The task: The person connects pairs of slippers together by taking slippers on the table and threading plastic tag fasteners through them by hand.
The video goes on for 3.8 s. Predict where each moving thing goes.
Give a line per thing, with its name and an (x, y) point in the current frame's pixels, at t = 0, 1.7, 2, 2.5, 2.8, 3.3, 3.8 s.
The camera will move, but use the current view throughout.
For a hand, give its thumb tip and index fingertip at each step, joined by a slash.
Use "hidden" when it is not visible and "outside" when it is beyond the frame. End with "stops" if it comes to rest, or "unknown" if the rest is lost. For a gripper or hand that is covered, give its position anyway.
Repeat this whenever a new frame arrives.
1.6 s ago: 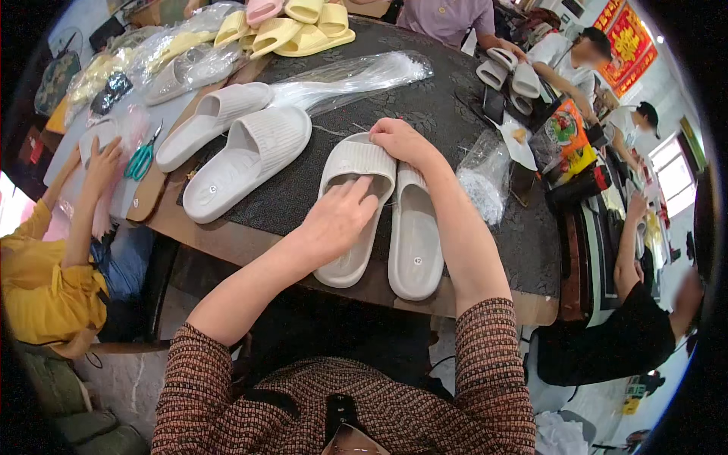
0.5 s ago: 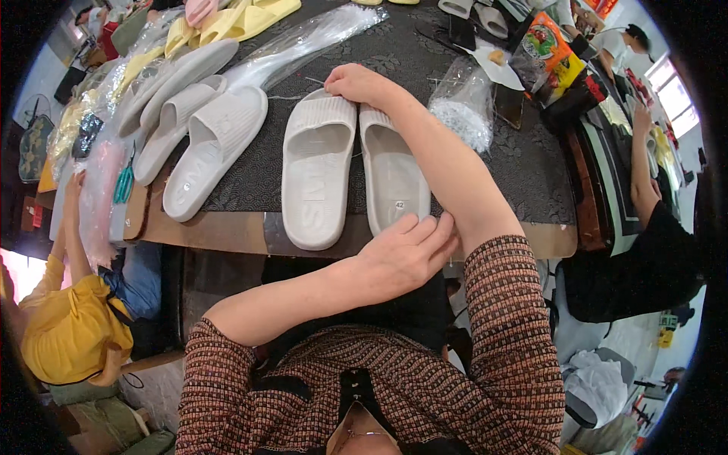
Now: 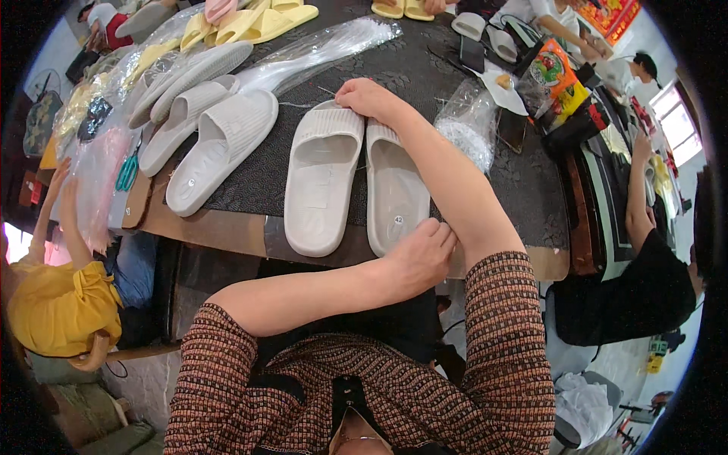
light gray slipper: (323, 179) (326, 177) (328, 176) (334, 176) (329, 202) stops
thin plastic tag fastener: (326, 91) (334, 108) (332, 103) (372, 62) (342, 67) (376, 76) (350, 91)
left hand: (434, 263)/(437, 245) (340, 155)/(340, 144) (345, 150)/(348, 140) (350, 171)/(350, 163) (333, 83)/(338, 79) (360, 92)/(363, 97) (341, 89)/(346, 88)
right hand: (337, 103)/(337, 102) (347, 112)/(343, 113) (347, 108)/(343, 109) (376, 74)/(371, 74) (346, 77)/(339, 73) (386, 83)/(381, 79) (358, 102)/(359, 100)

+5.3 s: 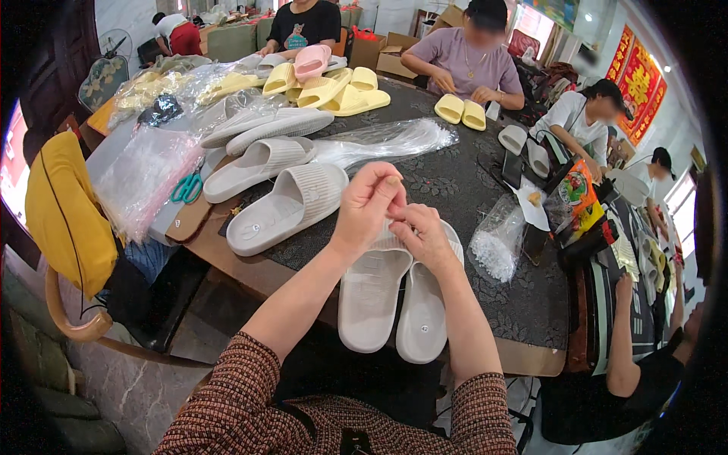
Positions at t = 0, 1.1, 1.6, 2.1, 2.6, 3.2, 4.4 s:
light gray slipper: (371, 284) (378, 274) (481, 305) (527, 314) (568, 317) (568, 317) hidden
light gray slipper: (425, 298) (423, 294) (522, 301) (540, 361) (596, 300) (596, 300) hidden
light gray slipper: (258, 166) (258, 166) (258, 166) (257, 166) (302, 203) (363, 256) (402, 261)
light gray slipper: (287, 207) (287, 207) (287, 207) (287, 207) (345, 242) (409, 288) (468, 259)
left hand: (396, 179)/(399, 179) (98, 284)/(95, 253) (202, 194)/(206, 184) (285, 173)/(267, 166) (329, 202)/(318, 200) (391, 244)/(385, 240) (355, 250)/(359, 235)
right hand: (396, 225)/(394, 215) (413, 276)/(413, 260) (525, 298)/(523, 293) (553, 304)/(554, 299) (513, 294)/(511, 289) (474, 283)/(472, 275) (428, 286)/(438, 263)

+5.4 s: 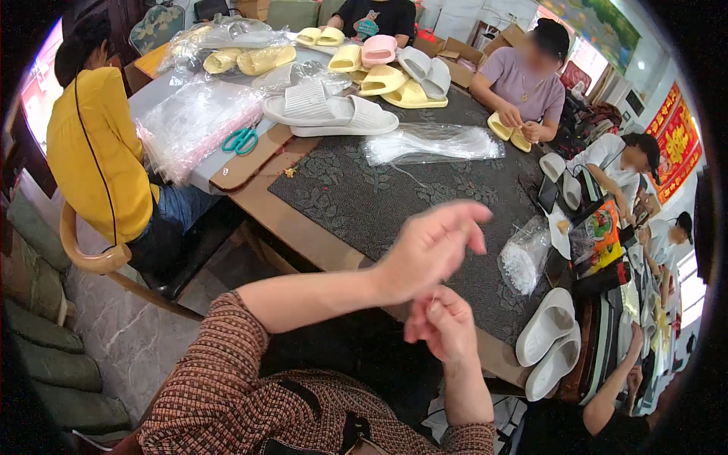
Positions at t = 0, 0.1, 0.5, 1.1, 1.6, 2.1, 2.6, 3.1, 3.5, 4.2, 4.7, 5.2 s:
light gray slipper: (309, 108) (309, 108) (309, 108) (315, 106) (314, 96) (344, 128) (331, 183) (400, 245) stops
light gray slipper: (353, 119) (353, 119) (353, 119) (350, 118) (367, 107) (424, 162) (487, 255) (444, 261) stops
thin plastic tag fastener: (438, 284) (442, 278) (434, 249) (454, 271) (452, 272) (439, 253) (473, 256) (501, 258) (468, 201) (457, 184) (431, 254) (392, 328)
left hand: (464, 230)/(483, 213) (425, 186)/(441, 171) (455, 197)/(470, 191) (297, 94)/(288, 96) (290, 91)/(289, 91) (312, 111)/(312, 108) (297, 122)/(311, 116) (445, 169)/(453, 154) (458, 201)/(464, 195) (421, 167)/(418, 163) (394, 242)/(393, 238) (364, 289)/(367, 283)
right hand: (435, 306)/(424, 297) (449, 290)/(437, 291) (424, 249)/(408, 248) (482, 229)/(472, 229) (473, 222)/(462, 219) (471, 185)/(465, 192) (549, 219)/(542, 227) (506, 178)/(502, 176) (472, 200)/(463, 198) (490, 214)/(483, 210) (477, 271)/(473, 267) (434, 334)/(431, 323)

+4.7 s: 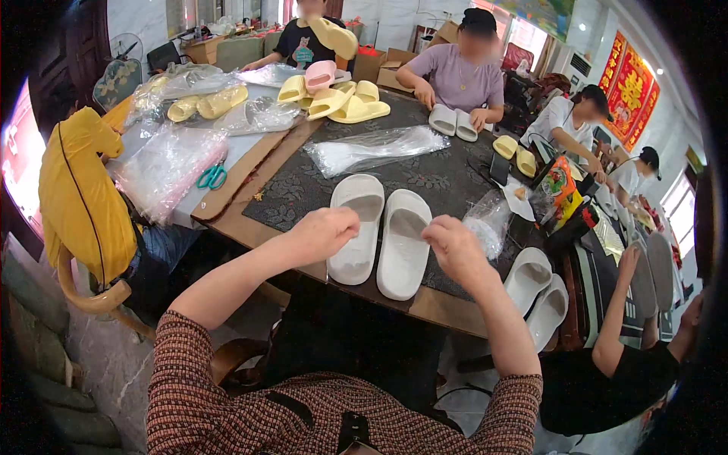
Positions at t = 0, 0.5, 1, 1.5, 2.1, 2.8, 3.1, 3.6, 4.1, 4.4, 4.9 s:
thin plastic tag fastener: (389, 237) (369, 307) (365, 311) (376, 262) (423, 197) (389, 166) (363, 175) (382, 169) (432, 168) (419, 173) (413, 179)
left hand: (355, 233)/(353, 230) (338, 278)/(339, 271) (336, 283)/(339, 275) (356, 234)/(357, 231) (366, 216)/(369, 208) (370, 220)/(372, 212) (372, 223)/(375, 216) (375, 222)/(378, 215) (384, 220)/(385, 215) (415, 175)/(415, 177) (405, 180)/(405, 182)
right hand: (434, 243)/(430, 240) (410, 305)/(402, 295) (400, 311)/(394, 303) (407, 279)/(403, 275) (430, 224)/(424, 218) (394, 178)/(394, 176) (367, 181)/(366, 183) (385, 169)/(382, 171) (429, 173)/(424, 174) (421, 178)/(416, 179) (424, 182)/(421, 178)

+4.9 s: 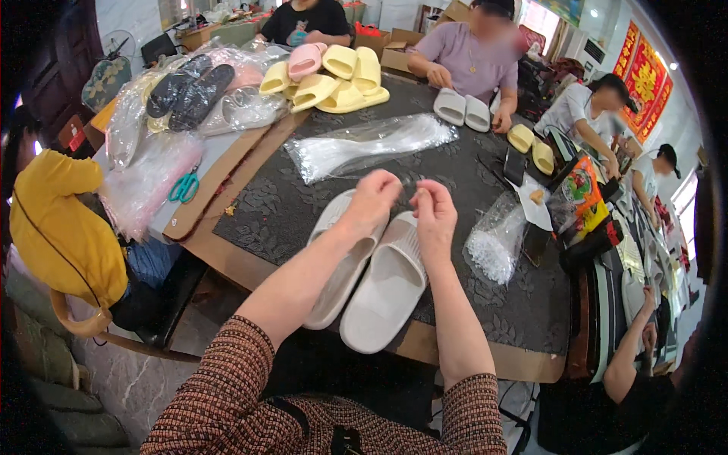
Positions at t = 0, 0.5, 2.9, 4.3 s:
light gray slipper: (344, 259) (344, 259) (344, 259) (535, 305)
light gray slipper: (387, 282) (387, 282) (387, 282) (577, 334)
left hand: (400, 186)/(401, 187) (397, 179)/(400, 180) (384, 165)/(386, 157) (324, 176)/(327, 170)
right hand: (423, 188)/(419, 184) (406, 194)/(408, 191) (428, 187)/(426, 180) (572, 289)/(572, 283)

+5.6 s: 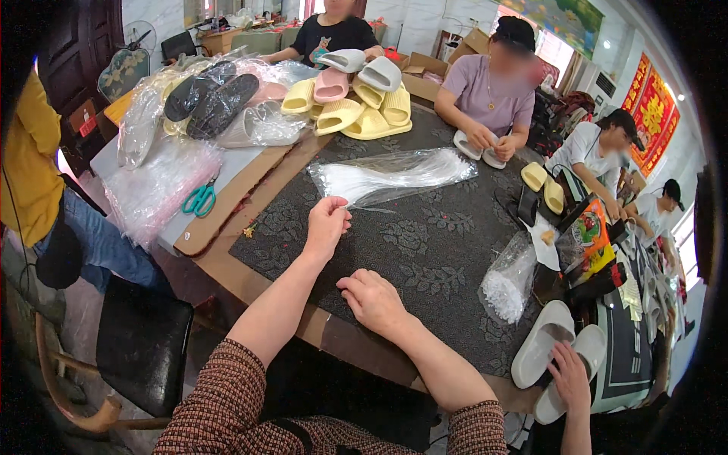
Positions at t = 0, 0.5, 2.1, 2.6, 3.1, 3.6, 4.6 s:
pale yellow slipper: (339, 117) (339, 117) (339, 117) (339, 117) (339, 117) (341, 115) (341, 29)

